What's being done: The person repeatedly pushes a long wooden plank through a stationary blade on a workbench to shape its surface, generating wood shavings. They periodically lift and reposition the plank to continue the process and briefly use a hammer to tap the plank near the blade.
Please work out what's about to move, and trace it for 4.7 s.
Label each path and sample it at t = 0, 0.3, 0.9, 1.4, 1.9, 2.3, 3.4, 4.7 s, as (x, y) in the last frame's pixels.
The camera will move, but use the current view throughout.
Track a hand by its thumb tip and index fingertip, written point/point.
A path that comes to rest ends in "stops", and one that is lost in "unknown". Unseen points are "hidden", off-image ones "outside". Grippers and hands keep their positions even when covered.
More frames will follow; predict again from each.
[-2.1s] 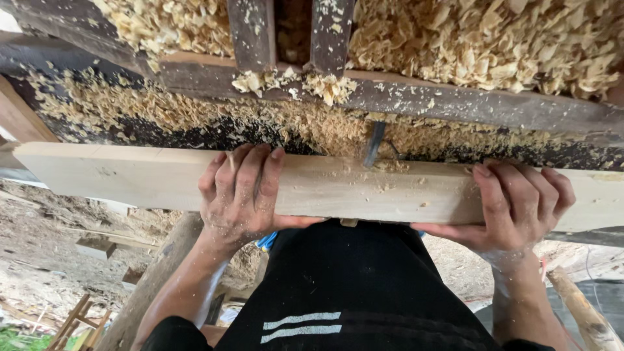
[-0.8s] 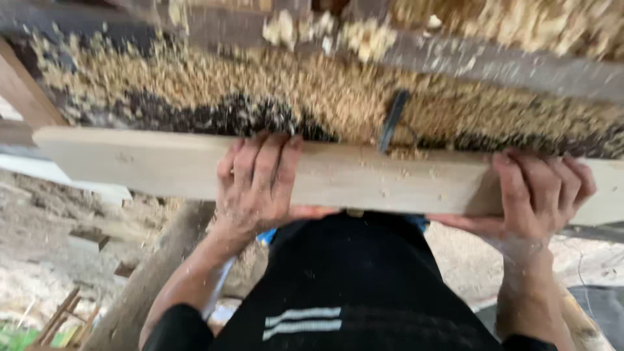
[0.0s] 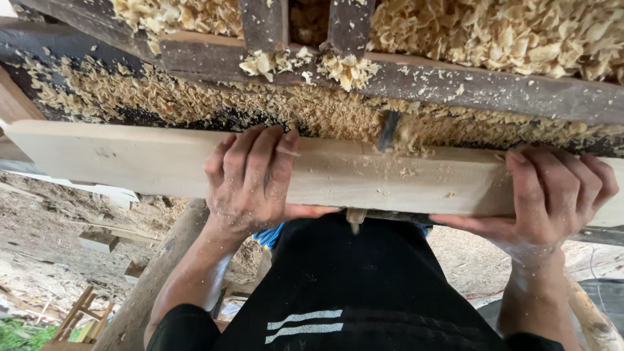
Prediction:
long pale wooden plank: (356, 176) (359, 167) (359, 182) (366, 184) (367, 179) (366, 189) (375, 187) (365, 184)
left hand: (332, 212)/(287, 134) (340, 207)/(292, 137) (335, 221)/(291, 148) (338, 217)/(297, 143) (339, 213)/(297, 140) (354, 224)/(311, 164) (351, 218)/(306, 150) (347, 217)/(292, 153)
right hand: (440, 218)/(505, 165) (446, 209)/(517, 160) (448, 220)/(512, 168) (450, 225)/(517, 172) (448, 219)/(524, 165) (454, 227)/(525, 176) (469, 225)/(536, 177) (459, 218)/(537, 165)

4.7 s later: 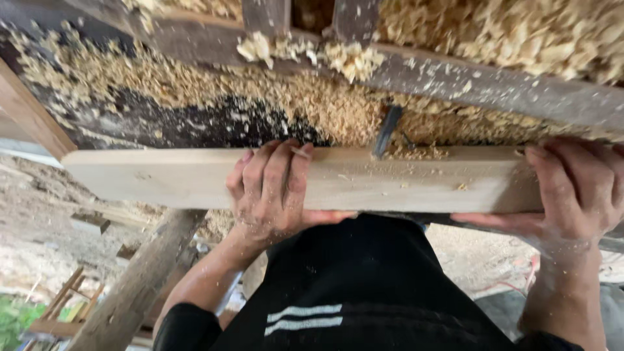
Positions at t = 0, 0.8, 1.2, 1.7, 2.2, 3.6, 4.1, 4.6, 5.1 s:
long pale wooden plank: (369, 181) (370, 184) (373, 188) (378, 203) (398, 232) (365, 205) (381, 209) (368, 214) (360, 232)
left hand: (351, 213)/(298, 151) (343, 215)/(297, 143) (353, 232)/(306, 163) (350, 234)/(298, 163) (360, 241)/(310, 180) (327, 244)/(309, 188) (357, 232)/(327, 152) (314, 250)/(293, 192) (285, 263)/(235, 216)
right hand: (457, 212)/(529, 160) (460, 219)/(525, 169) (459, 233)/(533, 174) (441, 229)/(513, 169) (440, 238)/(526, 176) (464, 230)/(527, 180) (443, 230)/(517, 181) (463, 248)/(532, 200) (416, 266)/(472, 211)

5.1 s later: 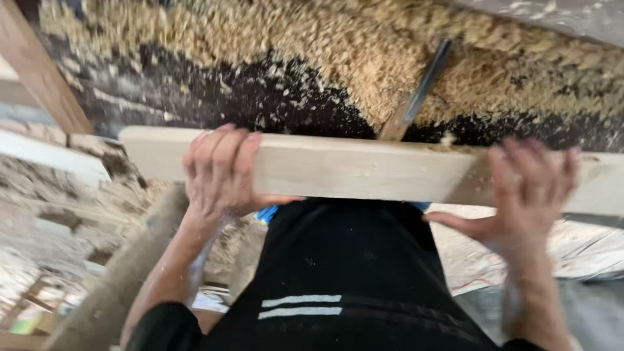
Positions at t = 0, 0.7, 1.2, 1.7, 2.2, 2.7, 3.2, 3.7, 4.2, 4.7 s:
long pale wooden plank: (380, 171) (390, 150) (388, 144) (410, 124) (401, 138) (400, 129) (396, 136) (383, 164) (386, 152) (389, 164)
left hand: (300, 204)/(253, 147) (306, 173)/(264, 103) (306, 169)/(267, 94) (318, 143)/(278, 62) (315, 160)/(269, 86) (316, 153)/(272, 79) (314, 162)/(273, 89) (310, 184)/(264, 114) (300, 173)/(270, 98) (309, 174)/(275, 92)
right hand: (426, 213)/(490, 148) (383, 187)/(448, 135) (377, 181)/(441, 134) (387, 169)/(464, 115) (391, 173)/(454, 123) (392, 169)/(454, 118) (388, 179)/(455, 125) (385, 199)/(444, 154) (387, 192)/(451, 145) (384, 186)/(451, 134)

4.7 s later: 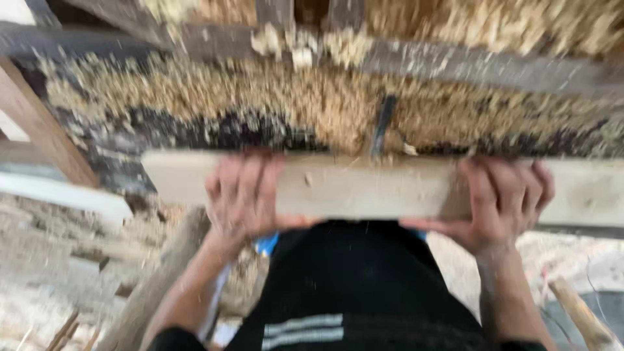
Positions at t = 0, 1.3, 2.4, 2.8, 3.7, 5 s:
long pale wooden plank: (400, 188) (398, 181) (398, 173) (406, 197) (397, 176) (404, 178)
left hand: (320, 208)/(274, 136) (338, 214)/(283, 155) (328, 201)/(280, 141) (344, 218)/(289, 152) (329, 207)/(284, 147) (347, 216)/(305, 155)
right hand: (400, 208)/(466, 148) (408, 209)/(470, 150) (416, 202)/(478, 145) (410, 214)/(469, 160) (419, 210)/(479, 158) (438, 212)/(502, 160)

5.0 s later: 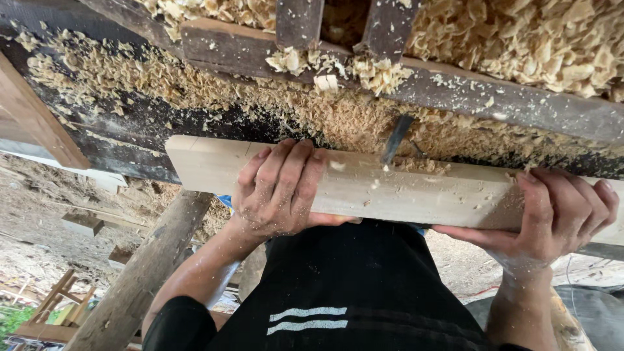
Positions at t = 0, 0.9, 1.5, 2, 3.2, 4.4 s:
long pale wooden plank: (415, 192) (424, 222) (412, 193) (430, 215) (408, 197) (401, 220)
left hand: (352, 224)/(316, 157) (356, 243)/(321, 184) (357, 230)/(319, 162) (360, 227)/(318, 144) (331, 204)/(276, 138) (327, 233)/(296, 152)
right hand: (442, 230)/(517, 187) (415, 242)/(485, 197) (411, 228)/(486, 177) (402, 217)/(470, 161) (384, 213)/(450, 152) (390, 239)/(460, 196)

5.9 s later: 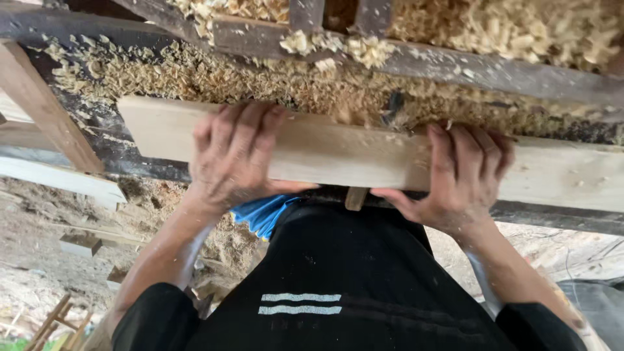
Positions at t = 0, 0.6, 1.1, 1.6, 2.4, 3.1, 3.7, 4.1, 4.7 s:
long pale wooden plank: (398, 162) (385, 181) (380, 164) (385, 156) (409, 164) (409, 156) (410, 156) (406, 150) (409, 149)
left hand: (310, 181)/(275, 110) (196, 143)/(194, 129) (235, 132)/(229, 136) (229, 119)/(222, 111) (235, 110)/(234, 96) (247, 120)/(242, 113) (243, 105)/(241, 97) (267, 115)/(260, 108) (263, 117)/(260, 108)
right hand: (375, 190)/(437, 127) (375, 220)/(429, 160) (375, 202)/(430, 147) (377, 197)/(432, 145) (383, 194)/(449, 137) (392, 195)/(453, 141) (392, 184)/(457, 127) (394, 188)/(455, 141) (405, 190)/(459, 135)

